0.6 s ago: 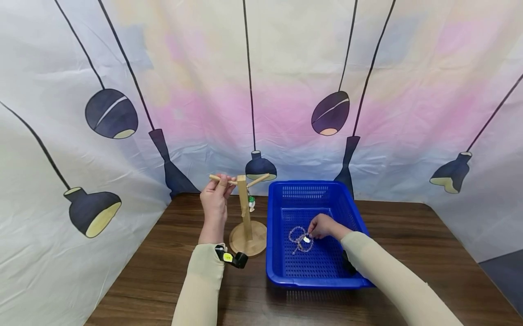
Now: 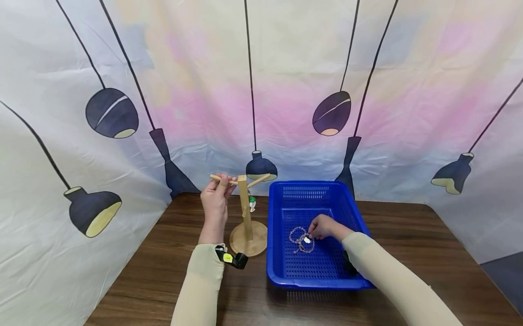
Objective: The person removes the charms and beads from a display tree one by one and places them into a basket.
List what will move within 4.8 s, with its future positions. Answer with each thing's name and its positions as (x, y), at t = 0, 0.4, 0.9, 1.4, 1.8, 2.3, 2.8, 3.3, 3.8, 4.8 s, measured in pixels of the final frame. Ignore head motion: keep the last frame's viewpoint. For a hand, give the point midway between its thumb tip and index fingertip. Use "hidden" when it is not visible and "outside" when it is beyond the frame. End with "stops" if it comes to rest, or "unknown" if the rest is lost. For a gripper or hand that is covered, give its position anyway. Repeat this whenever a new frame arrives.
left hand: (219, 175) (219, 175) (220, 175) (220, 174) (219, 175) (219, 175) (220, 175) (219, 175) (221, 172) (235, 165)
right hand: (304, 238) (304, 237) (298, 223) (284, 197) (270, 184) (261, 175) (261, 175) (261, 176) (260, 183) (243, 197)

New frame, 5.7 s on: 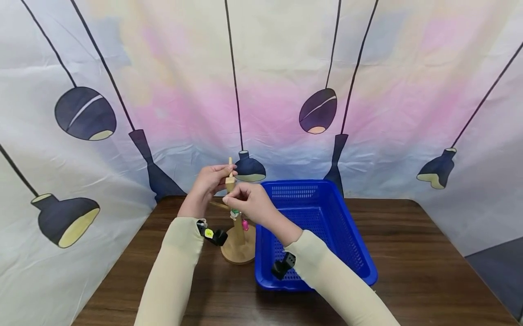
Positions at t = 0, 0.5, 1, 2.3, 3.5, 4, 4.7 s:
left hand: (227, 166) (223, 161) (198, 177) (210, 200) stops
right hand: (219, 202) (219, 202) (219, 202) (219, 203) (234, 189) (230, 197) (230, 197)

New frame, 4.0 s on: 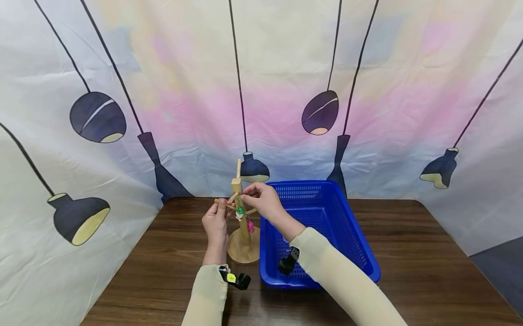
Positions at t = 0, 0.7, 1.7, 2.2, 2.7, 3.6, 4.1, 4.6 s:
green and white keychain charm: (240, 213) (241, 212) (238, 217) (236, 219) (235, 221) (272, 226) (284, 235) (285, 241)
right hand: (235, 197) (235, 196) (230, 197) (229, 198) (228, 200) (265, 207) (280, 217) (280, 224)

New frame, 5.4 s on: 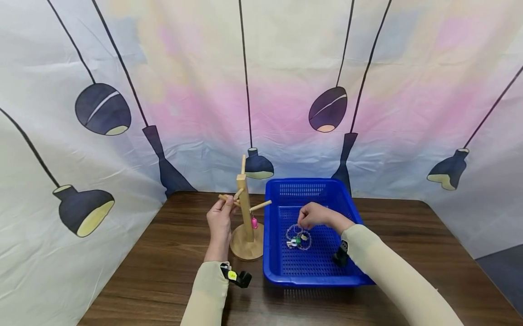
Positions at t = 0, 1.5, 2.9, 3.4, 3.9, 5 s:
right hand: (294, 226) (298, 230) (297, 231) (297, 223) (290, 208) (260, 202)

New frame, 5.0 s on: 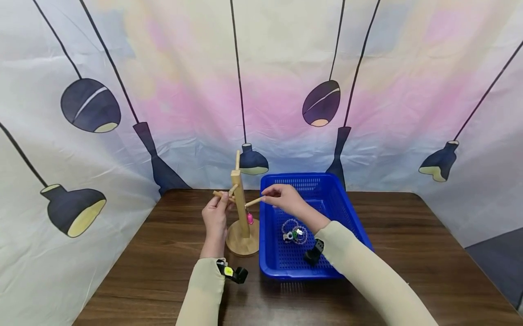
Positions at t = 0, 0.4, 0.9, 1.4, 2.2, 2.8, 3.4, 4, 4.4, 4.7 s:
left hand: (220, 194) (220, 193) (220, 191) (220, 187) (227, 186) (234, 187) (236, 186) (214, 183) (207, 171) (209, 169)
right hand: (255, 198) (256, 199) (254, 204) (247, 211) (242, 216) (236, 220) stops

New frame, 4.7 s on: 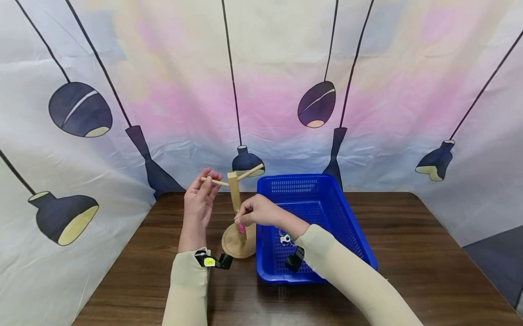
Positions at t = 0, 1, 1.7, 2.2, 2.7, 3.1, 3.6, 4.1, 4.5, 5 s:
right hand: (229, 223) (229, 224) (229, 221) (235, 210) (236, 213) (237, 215) stops

